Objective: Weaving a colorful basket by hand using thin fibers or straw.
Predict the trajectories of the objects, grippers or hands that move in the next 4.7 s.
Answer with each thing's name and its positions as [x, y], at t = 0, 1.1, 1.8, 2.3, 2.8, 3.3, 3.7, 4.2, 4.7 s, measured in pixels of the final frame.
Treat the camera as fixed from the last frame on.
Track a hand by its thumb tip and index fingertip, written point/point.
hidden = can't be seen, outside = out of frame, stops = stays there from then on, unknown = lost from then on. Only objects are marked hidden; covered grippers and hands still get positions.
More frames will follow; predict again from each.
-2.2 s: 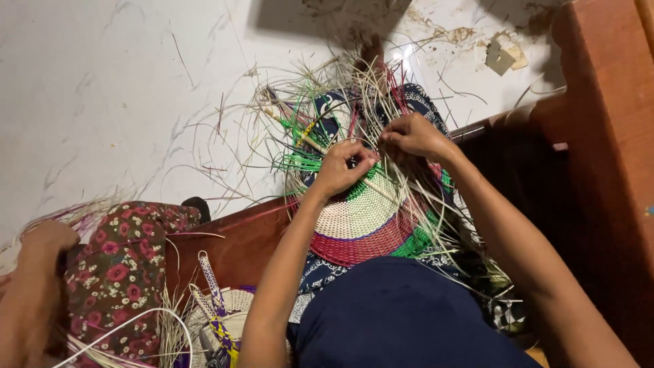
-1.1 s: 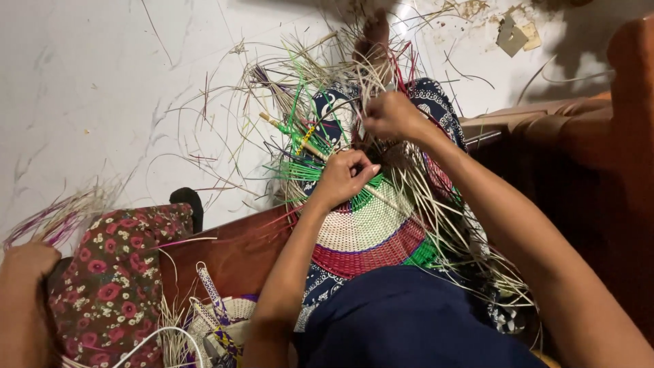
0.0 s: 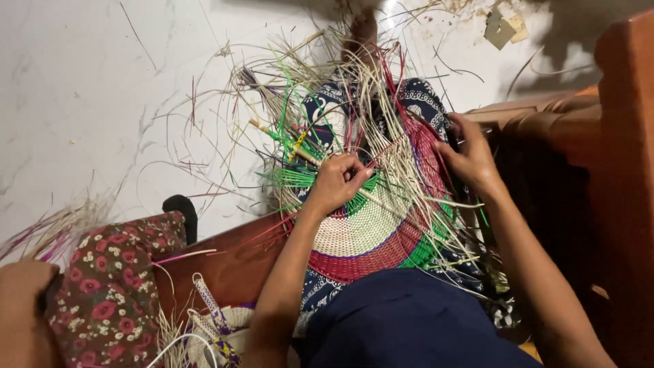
right hand: [431, 149]/[449, 119] [420, 142]/[427, 96] [389, 168]/[385, 151] [380, 163]/[387, 153] [381, 164]/[384, 147] [373, 152]/[383, 147] [384, 182]/[388, 170] [396, 179]/[396, 176] [363, 137]/[367, 122]

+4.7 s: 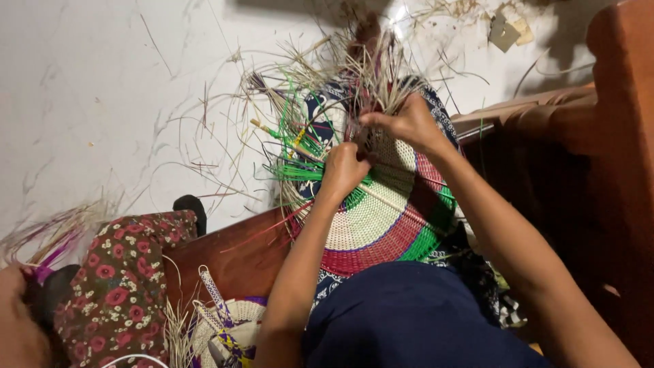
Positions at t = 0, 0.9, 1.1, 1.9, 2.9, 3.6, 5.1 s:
round colorful woven straw piece: [369, 191] [370, 191] [369, 189] [376, 191] [421, 206] [398, 209] [403, 217]
left hand: [371, 160]/[364, 166] [368, 158]/[361, 167] [369, 156]/[361, 166] [373, 166]/[372, 158] [399, 164]/[393, 159] [400, 180]/[398, 176] [399, 186]/[398, 179]
right hand: [360, 126]/[364, 112] [505, 210]/[512, 210] [551, 268]/[518, 247] [496, 149]/[505, 127] [525, 140]/[520, 113] [423, 236]/[415, 228] [386, 218]/[380, 220]

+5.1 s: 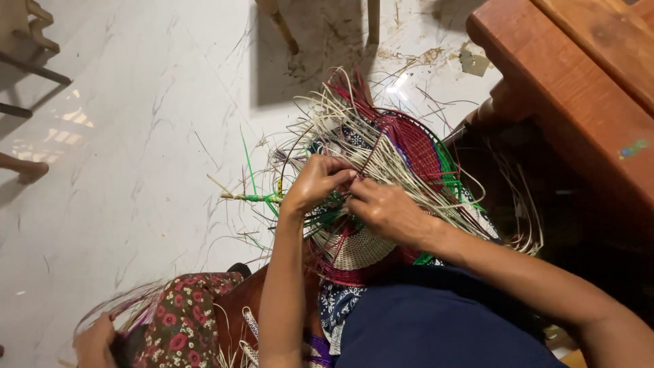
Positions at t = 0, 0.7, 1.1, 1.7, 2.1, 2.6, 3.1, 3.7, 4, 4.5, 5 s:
right hand: [355, 206]/[352, 209] [338, 270]/[345, 273] [341, 281]/[350, 283] [359, 299]/[361, 293] [352, 303]/[355, 295] [347, 304]/[347, 296] [347, 298]/[349, 293] [344, 258]/[346, 254] [370, 179]/[372, 162] [380, 187]/[385, 182] [385, 184]/[388, 179]

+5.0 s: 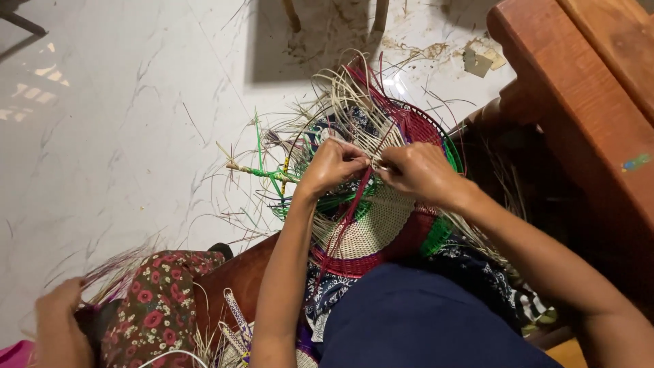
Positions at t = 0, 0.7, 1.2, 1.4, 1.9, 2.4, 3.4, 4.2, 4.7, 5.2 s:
left hand: [368, 167]/[369, 167] [377, 153]/[375, 153] [375, 157]/[374, 153] [377, 161]/[375, 158] [367, 160]/[363, 164] [374, 158]/[372, 156] [372, 155]/[360, 162] [386, 154]/[378, 151] [378, 159]/[369, 160] [371, 150]/[364, 157]
right hand: [387, 176]/[390, 171] [348, 157]/[356, 158] [383, 168]/[389, 160] [393, 168]/[405, 164] [352, 150]/[352, 159] [369, 181]/[372, 179] [348, 162]/[356, 163] [397, 171]/[409, 164] [385, 154]/[391, 156] [351, 158]/[364, 152]

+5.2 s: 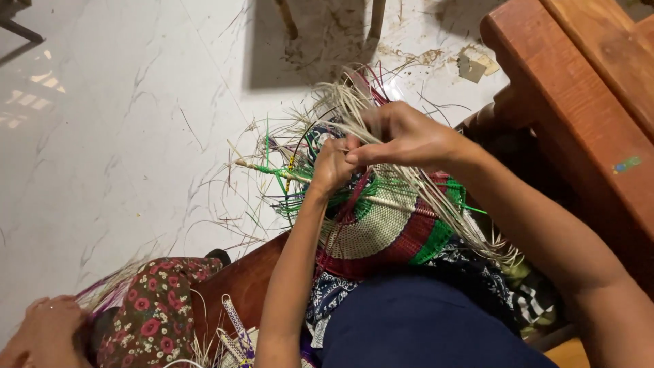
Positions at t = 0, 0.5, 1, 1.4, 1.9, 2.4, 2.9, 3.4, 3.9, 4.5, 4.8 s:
round colorful woven straw piece: [378, 192] [378, 191] [377, 191] [376, 190] [370, 188] [365, 190] [362, 190] [365, 191] [368, 190] stops
left hand: [368, 154]/[361, 160] [376, 159]/[371, 158] [371, 157]/[369, 153] [355, 146]/[361, 154] [360, 154]/[360, 152] [359, 158]/[357, 157] [352, 161]/[349, 166] [364, 158]/[361, 155] [357, 156]/[358, 152] [370, 152]/[364, 163] [373, 150]/[368, 161]
right hand: [349, 162]/[362, 156] [361, 143]/[365, 142] [378, 147]/[381, 147] [362, 182]/[382, 180] [383, 158]/[398, 161] [381, 145]/[389, 158] [386, 160]/[392, 167] [358, 145]/[362, 152] [362, 156]/[368, 149] [365, 168]/[373, 160] [386, 162]/[400, 163]

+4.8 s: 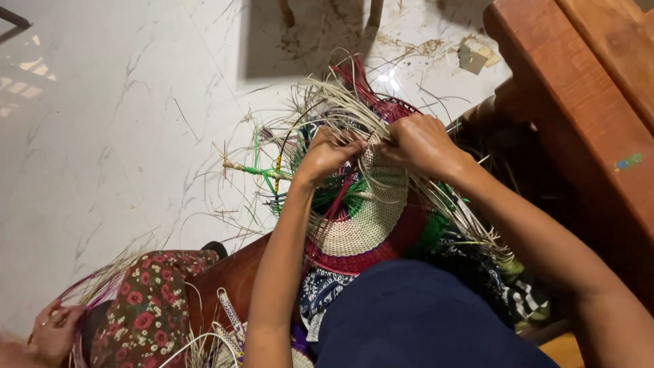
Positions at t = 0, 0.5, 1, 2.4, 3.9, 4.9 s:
left hand: [371, 144]/[366, 155] [373, 145]/[370, 156] [371, 145]/[365, 156] [378, 143]/[371, 143] [357, 144]/[353, 149] [352, 144]/[348, 147]
right hand: [383, 156]/[398, 157] [385, 152]/[391, 154] [362, 141]/[367, 147] [369, 165]/[361, 156] [372, 176]/[383, 131] [420, 128]/[419, 118]

